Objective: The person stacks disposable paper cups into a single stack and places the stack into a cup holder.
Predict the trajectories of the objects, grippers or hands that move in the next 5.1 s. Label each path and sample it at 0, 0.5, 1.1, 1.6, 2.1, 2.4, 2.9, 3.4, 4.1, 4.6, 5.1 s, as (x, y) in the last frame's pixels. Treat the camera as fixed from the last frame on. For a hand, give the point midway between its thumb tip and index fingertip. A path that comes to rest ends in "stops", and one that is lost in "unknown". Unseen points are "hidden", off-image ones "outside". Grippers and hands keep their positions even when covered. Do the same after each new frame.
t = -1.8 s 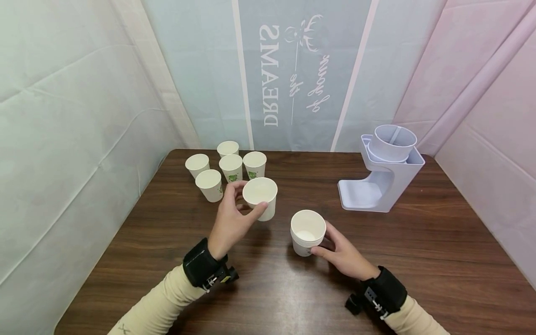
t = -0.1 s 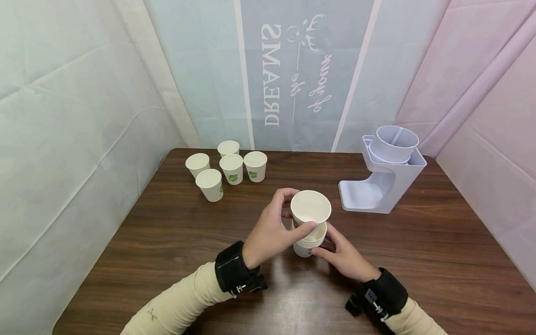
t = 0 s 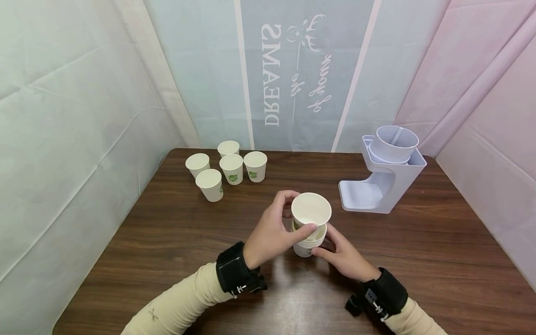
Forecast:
white paper cup with green logo: (311, 215) (311, 222) (310, 226) (309, 228) stops
left hand: (313, 213) (313, 220) (313, 222) (312, 226) (311, 228) (311, 228) (311, 228) (309, 224) (274, 191) (233, 169) (213, 167)

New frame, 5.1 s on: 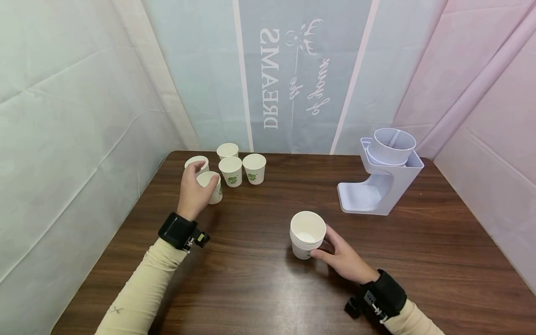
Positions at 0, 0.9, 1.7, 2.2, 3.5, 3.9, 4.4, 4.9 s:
white paper cup with green logo: (210, 187) (210, 187) (211, 188) (210, 188) (217, 194) (225, 196) (238, 200) (251, 203)
left hand: (212, 169) (210, 178) (213, 179) (213, 179) (219, 185) (230, 188) (243, 192) (257, 195)

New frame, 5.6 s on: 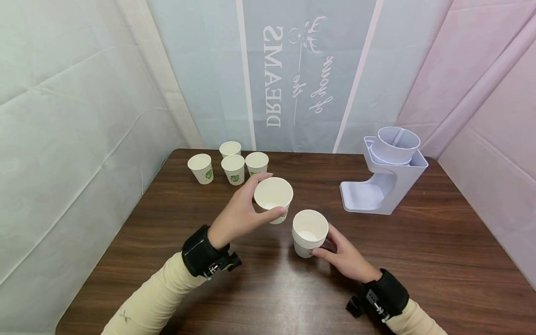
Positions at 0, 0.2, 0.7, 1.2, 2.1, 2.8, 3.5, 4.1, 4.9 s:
white paper cup with green logo: (274, 200) (281, 200) (297, 203) (310, 211) (310, 221) (310, 226) stops
left hand: (282, 193) (291, 193) (307, 197) (320, 206) (321, 217) (321, 222) (320, 226) stops

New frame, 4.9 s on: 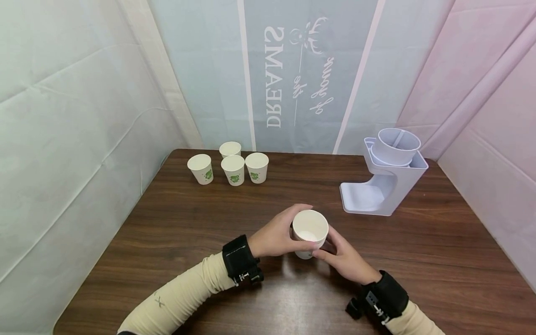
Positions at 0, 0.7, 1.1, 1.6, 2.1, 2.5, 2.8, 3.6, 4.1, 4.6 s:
left hand: (320, 228) (287, 192) (262, 170) (231, 150) (214, 141) (207, 143) (200, 150) (201, 159) stops

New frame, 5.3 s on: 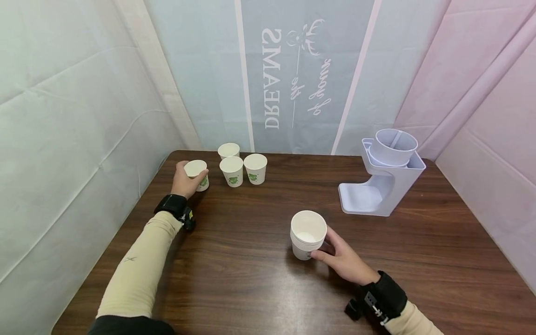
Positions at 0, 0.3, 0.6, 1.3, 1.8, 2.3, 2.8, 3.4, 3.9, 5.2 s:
white paper cup with green logo: (198, 175) (197, 177) (196, 176) (203, 172) (216, 173) (237, 179) (254, 184) (278, 191) (298, 199) (308, 218)
left hand: (197, 166) (197, 167) (197, 166) (207, 162) (222, 163) (245, 170) (263, 176) (289, 183) (312, 192) (322, 211)

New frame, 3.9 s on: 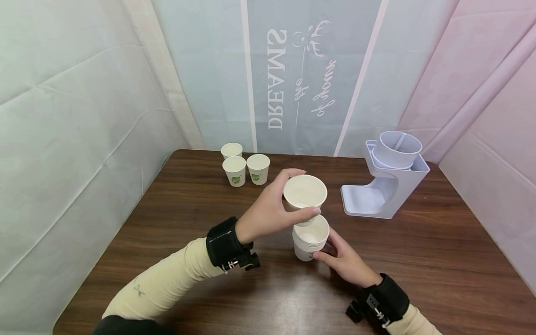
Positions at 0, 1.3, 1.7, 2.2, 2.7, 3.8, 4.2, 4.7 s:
white paper cup with green logo: (304, 199) (313, 218) (314, 223) (312, 227) stops
left hand: (316, 192) (325, 212) (326, 218) (324, 223) (323, 227) (322, 229) (322, 228) (320, 224)

